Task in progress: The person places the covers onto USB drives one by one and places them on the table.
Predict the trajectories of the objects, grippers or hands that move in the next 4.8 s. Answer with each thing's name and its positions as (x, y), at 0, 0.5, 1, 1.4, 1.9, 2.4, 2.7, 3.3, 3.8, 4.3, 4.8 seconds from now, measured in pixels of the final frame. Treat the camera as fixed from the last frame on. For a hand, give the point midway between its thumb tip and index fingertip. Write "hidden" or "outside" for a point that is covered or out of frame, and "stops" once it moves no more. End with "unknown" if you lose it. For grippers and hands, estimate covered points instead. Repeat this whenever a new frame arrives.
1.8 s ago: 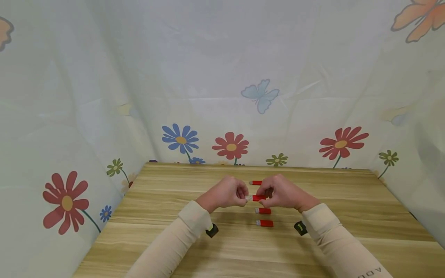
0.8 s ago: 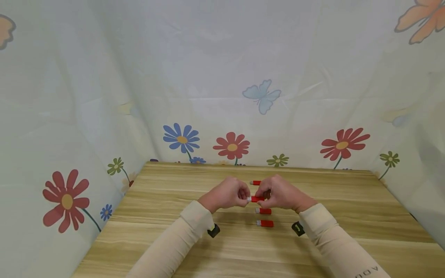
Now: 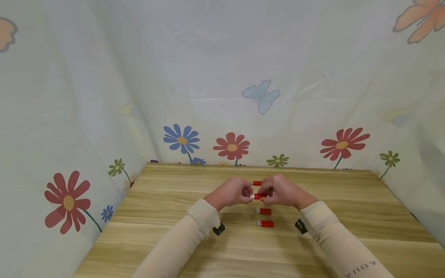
left hand: (254, 198) (257, 199) (258, 201) (259, 201) (259, 201) (258, 199) (252, 190) (237, 182) stops
right hand: (261, 197) (263, 199) (265, 201) (266, 201) (266, 201) (265, 199) (262, 189) (259, 182) (261, 185) (264, 187) (267, 187)

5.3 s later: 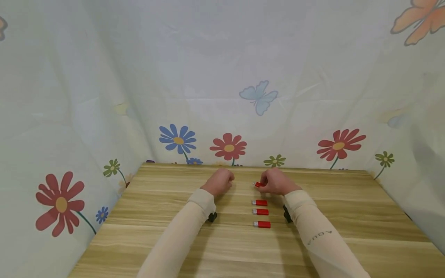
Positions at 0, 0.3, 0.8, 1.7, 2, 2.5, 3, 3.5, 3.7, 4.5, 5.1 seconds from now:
clear USB cap: hidden hidden hidden (237, 187) (237, 187) (242, 188) (244, 188) stops
left hand: (236, 180) (236, 181) (238, 181) (241, 185) (241, 186) (245, 187) (247, 189) (249, 190) stops

